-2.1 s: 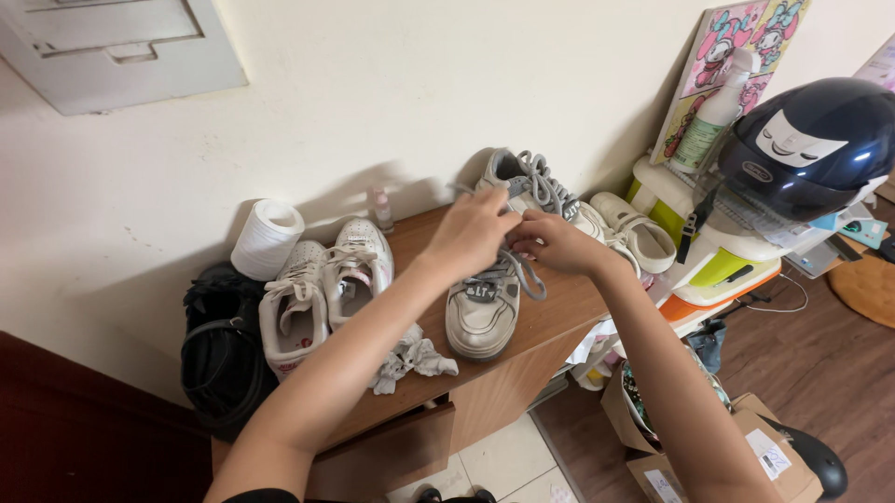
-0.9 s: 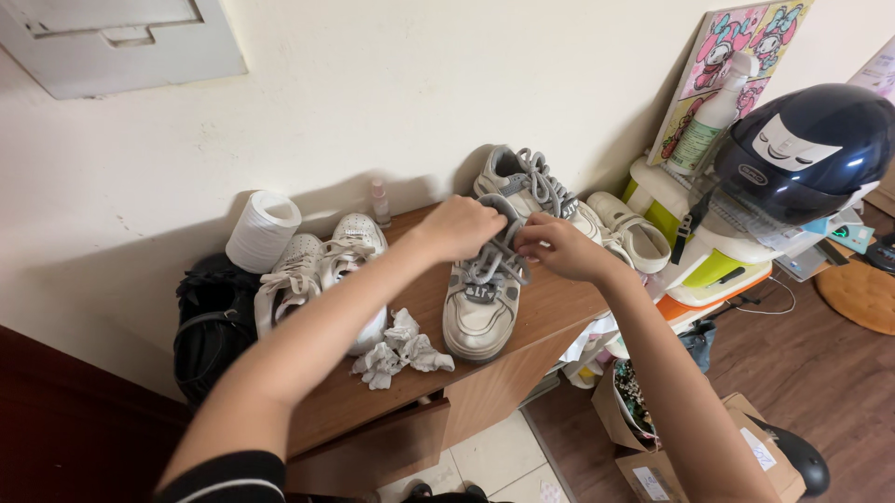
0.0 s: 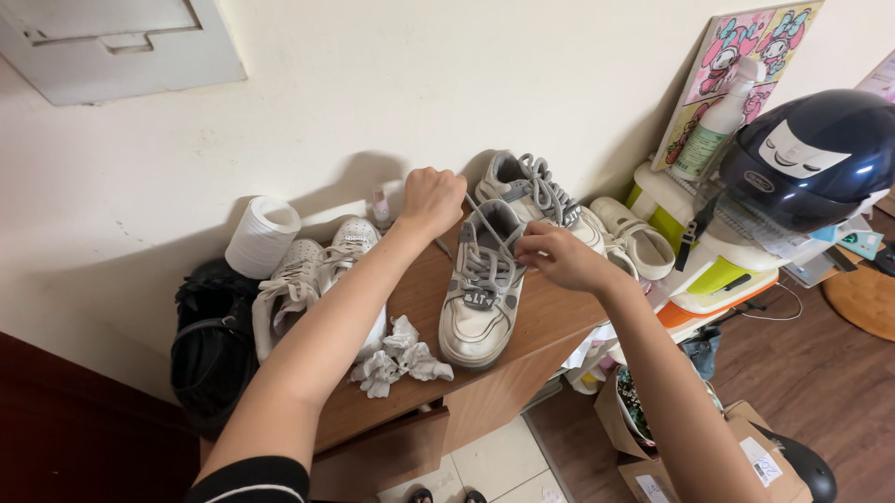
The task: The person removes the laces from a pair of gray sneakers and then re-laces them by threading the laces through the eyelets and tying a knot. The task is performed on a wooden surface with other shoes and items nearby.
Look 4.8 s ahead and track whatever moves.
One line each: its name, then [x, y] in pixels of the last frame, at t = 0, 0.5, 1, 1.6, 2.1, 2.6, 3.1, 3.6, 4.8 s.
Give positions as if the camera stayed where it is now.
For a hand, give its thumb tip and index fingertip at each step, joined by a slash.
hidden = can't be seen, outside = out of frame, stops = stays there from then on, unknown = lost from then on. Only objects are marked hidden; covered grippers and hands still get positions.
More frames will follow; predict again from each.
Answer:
gray shoelace: [484, 257] [496, 266] [471, 221] [512, 224] [488, 250] [490, 256] [490, 266] stops
left hand: [447, 195]/[451, 197] [498, 276]/[474, 270] [457, 114]/[473, 110] [540, 216]/[551, 227] [449, 166]/[465, 192] [336, 141]/[358, 148] [453, 213]/[453, 213] [460, 237]/[457, 237] [487, 211]/[486, 223]
right hand: [523, 260]/[519, 256] [510, 251]/[512, 248] [532, 199]/[526, 215] [496, 122]/[487, 136] [606, 195]/[591, 200] [694, 210]/[683, 234] [553, 232]/[558, 218] [483, 236]/[486, 225] [504, 230]/[501, 228]

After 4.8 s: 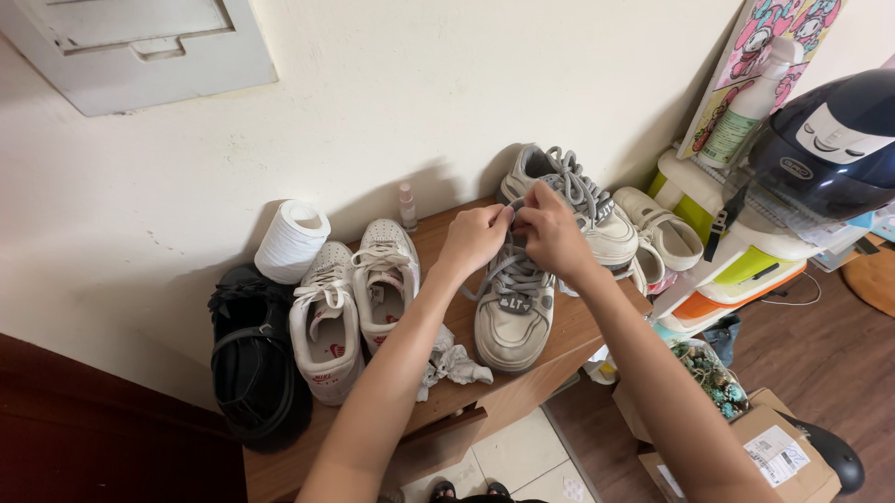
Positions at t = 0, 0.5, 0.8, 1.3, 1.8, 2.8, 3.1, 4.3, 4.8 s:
gray shoelace: [513, 268] [524, 260] [522, 265] [525, 254] [523, 263] [537, 266] [540, 273] [546, 271] [538, 273]
left hand: [510, 210]/[508, 221] [504, 206]/[506, 227] [503, 200]/[503, 228] [487, 203]/[491, 230] [491, 201]/[496, 230] [532, 228]/[535, 229] [535, 236]/[539, 240] [531, 243]/[533, 239] [528, 242]/[529, 239]
right hand: [527, 229]/[525, 227] [582, 194]/[583, 189] [520, 237]/[517, 229] [642, 162]/[650, 164] [512, 237]/[509, 234] [593, 267]/[599, 265] [577, 298]/[575, 277] [555, 236]/[554, 239] [540, 238]/[546, 222]

